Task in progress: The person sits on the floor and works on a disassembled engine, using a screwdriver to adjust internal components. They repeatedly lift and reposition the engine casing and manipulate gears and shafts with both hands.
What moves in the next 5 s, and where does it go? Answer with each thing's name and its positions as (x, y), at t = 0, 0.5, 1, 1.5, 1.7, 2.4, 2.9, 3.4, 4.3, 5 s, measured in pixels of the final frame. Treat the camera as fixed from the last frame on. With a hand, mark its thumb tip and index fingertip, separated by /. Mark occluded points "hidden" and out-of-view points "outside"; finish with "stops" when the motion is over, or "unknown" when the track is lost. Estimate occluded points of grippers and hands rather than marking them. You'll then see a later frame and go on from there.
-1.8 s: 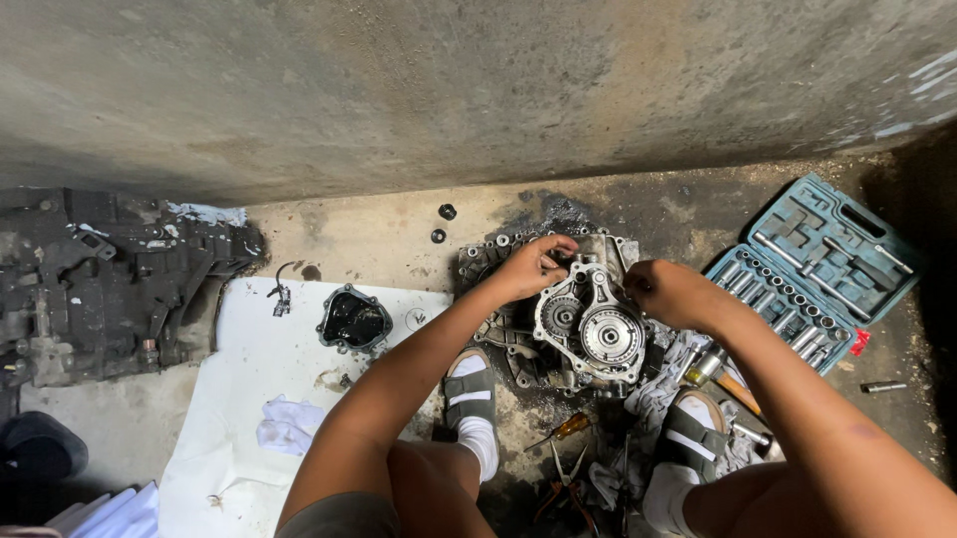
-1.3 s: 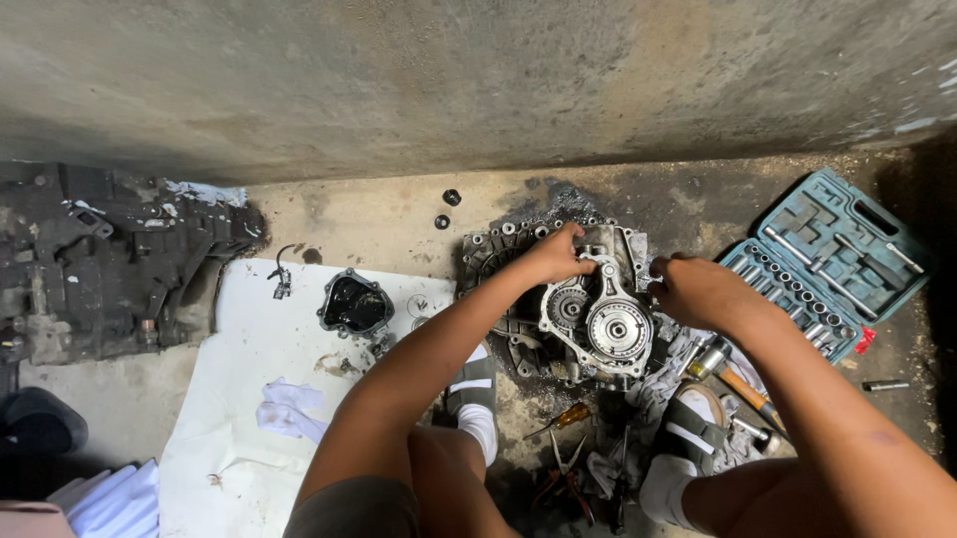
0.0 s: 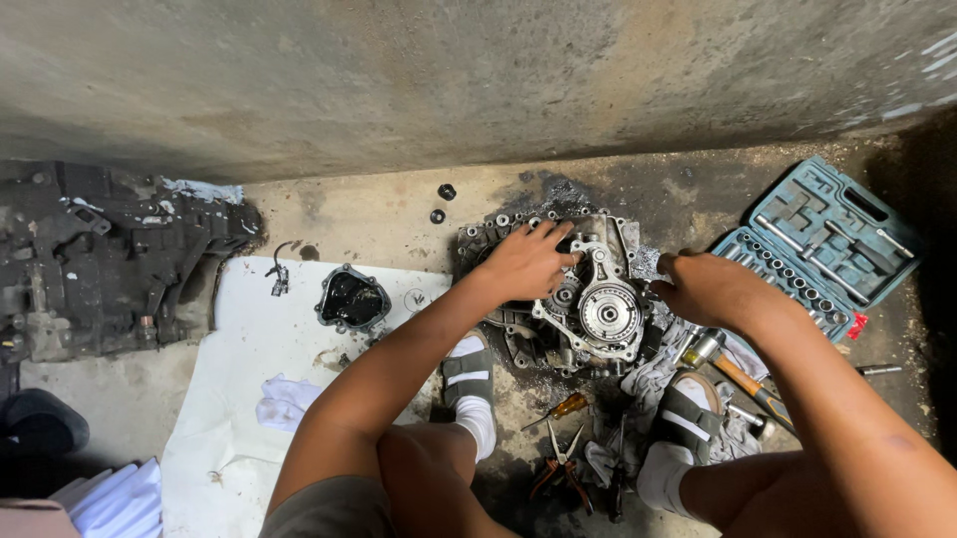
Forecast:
left hand: (554, 277)/(575, 257) (553, 273)/(579, 258) (547, 275)/(581, 256) (547, 278)/(582, 253) (545, 271)/(583, 253) (562, 312)/(579, 269) (563, 306)/(568, 264) (567, 309)/(573, 265) (576, 314)/(573, 266) (573, 318)/(555, 269)
right hand: (654, 289)/(669, 279) (658, 290)/(675, 283) (650, 294)/(668, 286) (652, 295)/(666, 283) (651, 296)/(672, 287) (660, 304)/(680, 298) (593, 341)/(653, 280) (588, 339)/(633, 279) (593, 344)/(638, 292) (596, 341)/(626, 297)

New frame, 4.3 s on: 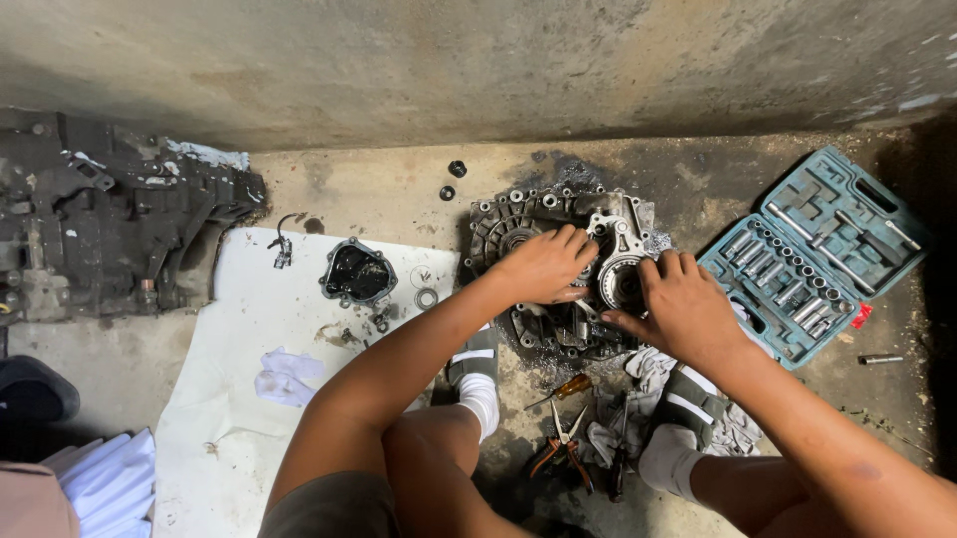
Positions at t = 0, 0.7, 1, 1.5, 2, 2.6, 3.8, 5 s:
left hand: (585, 294)/(585, 245) (582, 298)/(565, 249) (582, 303)/(566, 251) (582, 305)/(567, 249) (585, 302)/(569, 252) (581, 285)/(563, 238) (567, 275)/(543, 256) (525, 262)/(499, 251)
right hand: (606, 320)/(652, 270) (608, 317)/(640, 275) (603, 319)/(642, 274) (597, 311)/(645, 282) (630, 324)/(644, 279) (684, 321)/(661, 301) (706, 254)/(706, 248) (633, 281)/(644, 290)

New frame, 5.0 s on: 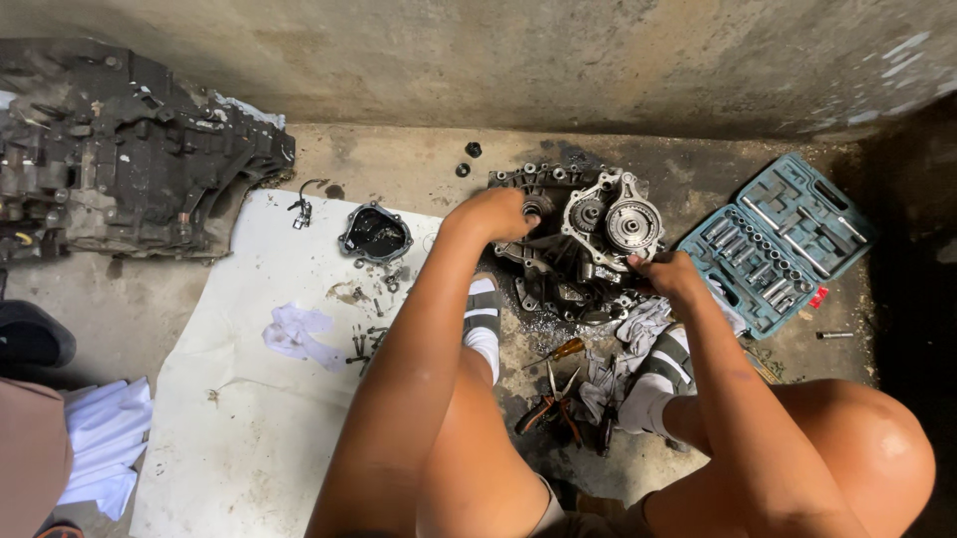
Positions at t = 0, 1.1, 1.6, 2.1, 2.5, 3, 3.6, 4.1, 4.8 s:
metal engine casing with exposed gears: (579, 242) (576, 239) (576, 239) (580, 242) (574, 250) (574, 249) (581, 264) (569, 273) (572, 252)
left hand: (536, 223)/(511, 216) (409, 176)/(409, 171) (493, 208)/(489, 205) (491, 208)/(485, 220) (488, 214)/(485, 219) (488, 207)/(484, 227) (484, 260)/(472, 280) (467, 263)/(459, 283) (466, 256)/(456, 277)
right hand: (627, 255)/(635, 266) (763, 198)/(759, 198) (662, 230)/(667, 228) (642, 217)/(652, 239) (652, 231)/(648, 248) (651, 228)/(653, 239) (664, 283)/(669, 300) (648, 286)/(647, 318) (630, 252)/(630, 273)

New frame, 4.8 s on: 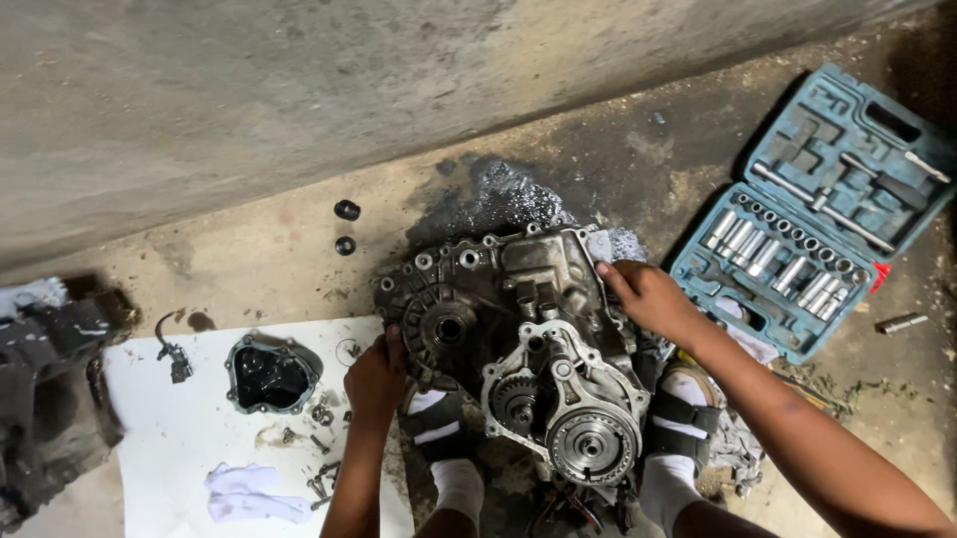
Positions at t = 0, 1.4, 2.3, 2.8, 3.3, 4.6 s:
metal engine casing with exposed gears: (517, 345) (507, 325) stops
black-handled screwdriver: (623, 499) (623, 499) outside outside outside (580, 484)
left hand: (394, 331)/(396, 347) (407, 379)/(394, 361) (345, 432)/(338, 418) outside (524, 504)/(477, 459) (475, 535)/(436, 492)
right hand: (602, 269)/(609, 281) (729, 393)/(749, 369) (655, 483)/(665, 474) (748, 523)/(764, 515) outside (561, 438)/(571, 426)

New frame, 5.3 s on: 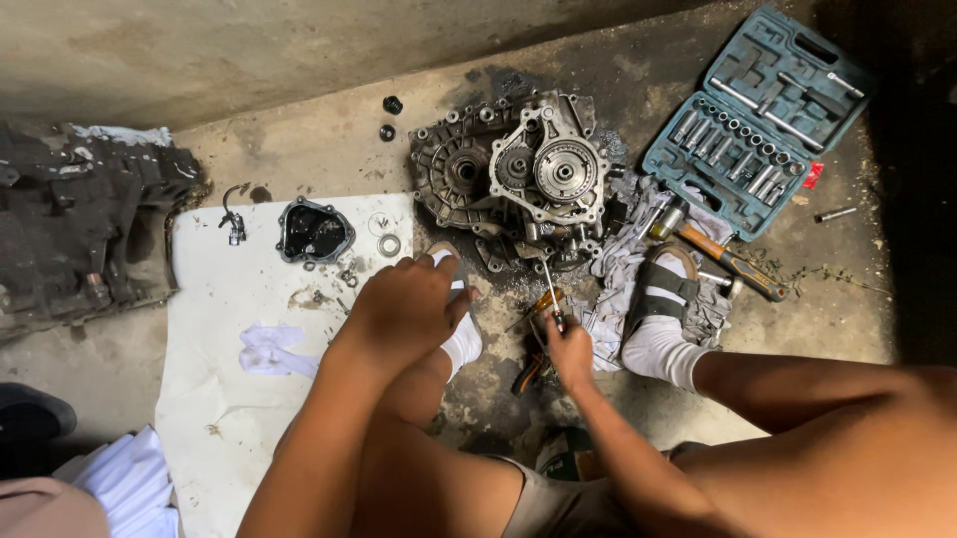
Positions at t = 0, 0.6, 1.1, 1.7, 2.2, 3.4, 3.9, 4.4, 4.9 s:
metal engine casing with exposed gears: (511, 176) (511, 176) (511, 176) (511, 176) (511, 176) (511, 176) (511, 176) (555, 213) (572, 214)
black-handled screwdriver: (555, 302) (551, 305) (549, 307) (553, 306) (550, 300) (548, 299) (545, 319) (571, 332) (580, 333)
left hand: (468, 296)/(445, 285) (466, 308)/(445, 284) (456, 317)/(433, 293) (436, 322)/(420, 292) (427, 314)/(413, 291) (448, 304)/(434, 293) (418, 240)/(423, 236) (422, 201)/(423, 192) (461, 232)/(471, 227)
right hand: (546, 307)/(558, 318) (540, 310)/(548, 326) (539, 312)/(547, 332) (538, 306)/(549, 317) (533, 300)/(549, 311) (532, 302)/(551, 303) (534, 311)/(550, 316) (552, 328)/(573, 327) (561, 326)/(585, 326)

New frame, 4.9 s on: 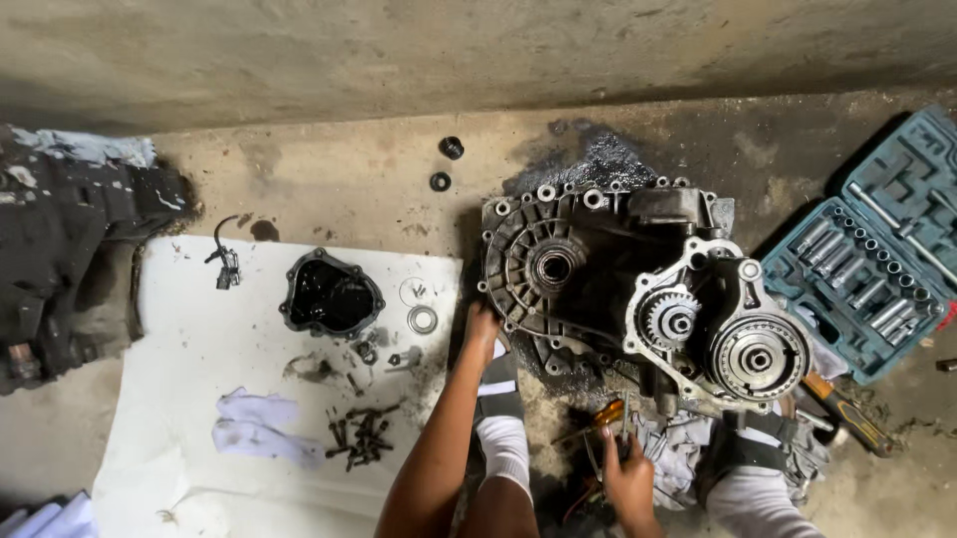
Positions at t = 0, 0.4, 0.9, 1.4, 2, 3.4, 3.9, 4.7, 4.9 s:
metal engine casing with exposed gears: (631, 293) (646, 290) (633, 294) (616, 295) (613, 291) (616, 315) (606, 326) (584, 327) (585, 328)
left hand: (500, 295)/(511, 288) (495, 276)/(499, 263) (484, 231)/(489, 224) (473, 223)/(472, 211) (475, 222)/(475, 206) (489, 223)/(490, 213) (485, 231)/(487, 222) (475, 237)/(476, 231) (476, 233)/(477, 227)
right hand: (606, 424)/(629, 423) (611, 428)/(622, 432) (606, 417)/(613, 419) (592, 423)/(595, 429) (604, 411)/(619, 428) (624, 438)/(623, 418) (617, 444)/(629, 432) (609, 477)/(615, 483) (606, 474)/(615, 475)

